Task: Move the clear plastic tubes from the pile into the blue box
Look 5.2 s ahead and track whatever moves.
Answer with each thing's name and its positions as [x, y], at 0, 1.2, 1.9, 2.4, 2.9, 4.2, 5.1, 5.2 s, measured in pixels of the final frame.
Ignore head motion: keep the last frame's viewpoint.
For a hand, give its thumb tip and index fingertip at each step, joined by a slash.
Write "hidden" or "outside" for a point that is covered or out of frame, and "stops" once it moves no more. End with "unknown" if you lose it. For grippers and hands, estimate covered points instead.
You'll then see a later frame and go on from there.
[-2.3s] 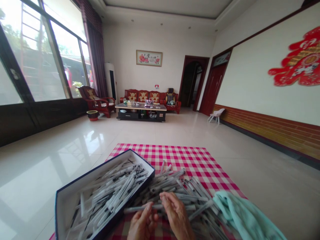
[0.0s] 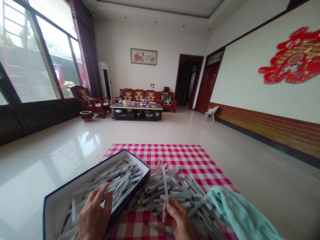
clear plastic pen tube: [166, 187] [169, 216] [172, 223] [174, 210] [166, 208] [109, 188] stops
clear plastic pen tube: hidden hidden hidden hidden hidden [151, 213] [171, 213] [170, 212]
left hand: [108, 191]/[108, 184] [169, 224]/[166, 234] [195, 207]/[197, 205] [164, 220]/[165, 227] [160, 220]/[159, 227] [147, 220]/[150, 226] [154, 208]/[156, 212] [152, 208]/[154, 207]
right hand: [169, 205]/[165, 200] [177, 196]/[172, 195] [184, 195]/[180, 194] [180, 195]/[175, 190] [173, 201]/[168, 194] [161, 208]/[157, 207] [162, 213]/[158, 211] [162, 213]/[160, 210]

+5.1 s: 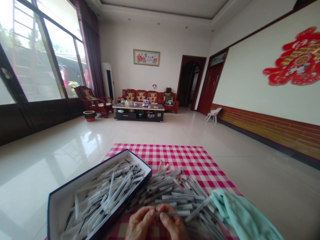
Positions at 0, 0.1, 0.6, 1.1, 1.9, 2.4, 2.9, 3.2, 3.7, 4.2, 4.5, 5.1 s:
clear plastic pen tube: [173, 214] [172, 213] [171, 209] [171, 208] [171, 208] [171, 208] [171, 208] [171, 209] [171, 209] [171, 209] [171, 209] [174, 206]
left hand: [156, 209]/[157, 212] [154, 209]/[155, 208] [151, 210]/[153, 205] [149, 208]/[147, 223] [148, 207]/[147, 218] [147, 207]/[146, 222] [148, 206]/[145, 222] [150, 208]/[149, 219] [148, 207]/[147, 220] [147, 207]/[147, 219] [147, 207]/[144, 224] [145, 205]/[145, 208]
right hand: [163, 213]/[160, 211] [164, 213]/[162, 211] [167, 209]/[165, 205] [164, 208]/[163, 206] [164, 209]/[163, 207] [164, 209]/[163, 207] [164, 209]/[163, 207] [164, 209]/[163, 207] [164, 210]/[162, 207] [164, 209]/[162, 207] [163, 210]/[162, 208] [169, 204]/[168, 200]

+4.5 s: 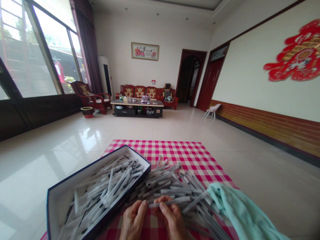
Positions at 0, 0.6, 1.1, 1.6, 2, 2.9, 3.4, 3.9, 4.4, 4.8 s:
clear plastic pen tube: [169, 202] [172, 199] [173, 198] [172, 199] [170, 201] [164, 206] [163, 210] [167, 198] stops
left hand: [146, 201]/[143, 216] [144, 199]/[144, 201] [143, 198]/[144, 197] [124, 191]/[126, 182] [148, 204]/[151, 206] [123, 189]/[125, 182] [146, 205]/[151, 202] [153, 209]/[155, 212] [157, 203]/[155, 223] [157, 208]/[153, 222]
right hand: [162, 203]/[161, 201] [168, 197]/[166, 194] [171, 195]/[169, 192] [169, 196]/[168, 193] [168, 197]/[167, 194] [162, 204]/[156, 207] [165, 202]/[154, 220] [164, 200]/[160, 199] [165, 199]/[160, 204] [165, 200]/[160, 206]

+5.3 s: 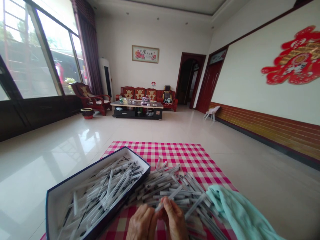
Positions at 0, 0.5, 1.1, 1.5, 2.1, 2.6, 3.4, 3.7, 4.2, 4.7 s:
clear plastic pen tube: [170, 198] [170, 195] [149, 187] hidden hidden hidden hidden hidden hidden hidden
clear plastic pen tube: hidden hidden hidden hidden [155, 201] [163, 199] [163, 206] [155, 217] [172, 205] [170, 203]
left hand: [158, 213]/[158, 224] [153, 204]/[155, 216] [141, 200]/[142, 201] [117, 189]/[117, 180] [144, 208]/[149, 206] [152, 211]/[156, 208] [153, 210]/[155, 210] [144, 200]/[146, 193] [151, 203]/[152, 209] [151, 208]/[153, 206]
right hand: [164, 200]/[160, 205] [170, 196]/[165, 192] [162, 203]/[155, 202] [165, 201]/[160, 202] [182, 195]/[178, 195] [166, 201]/[163, 190] [163, 202]/[159, 192] [158, 219]/[149, 206] [161, 207]/[156, 202] [163, 202]/[158, 202]

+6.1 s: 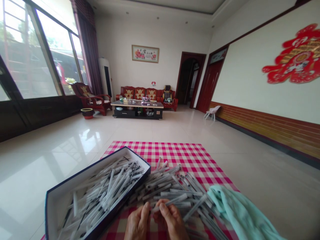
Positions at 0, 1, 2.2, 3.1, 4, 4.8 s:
clear plastic pen tube: [170, 203] [172, 201] [175, 199] [152, 213] [169, 200] [170, 200]
left hand: [150, 203]/[149, 222] [138, 199]/[140, 194] [112, 186]/[110, 184] [144, 198]/[146, 193] [156, 215]/[158, 216] [160, 212]/[162, 230]
right hand: [162, 203]/[158, 205] [166, 201]/[162, 201] [168, 199]/[165, 198] unknown

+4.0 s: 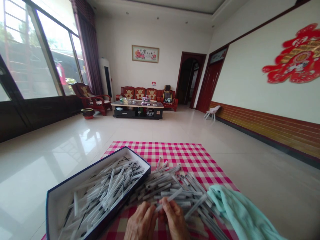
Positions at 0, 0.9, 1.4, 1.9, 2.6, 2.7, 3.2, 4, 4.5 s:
clear plastic pen tube: [169, 199] [170, 199] [171, 200] [171, 201] [114, 185] [117, 185] hidden hidden hidden
left hand: [156, 214]/[158, 215] [160, 212]/[162, 229] [158, 214]/[157, 227] [158, 208]/[160, 221] [114, 189]/[114, 188] [110, 190]/[111, 185] [143, 203]/[147, 197] [153, 215]/[157, 218] [151, 215]/[157, 221]
right hand: [164, 199]/[160, 206] [167, 199]/[163, 209] [169, 199]/[164, 210] [167, 200]/[161, 206] [169, 199]/[163, 196] [170, 199]/[164, 196] [164, 213]/[159, 210] [164, 216]/[158, 216] [165, 214]/[158, 213]

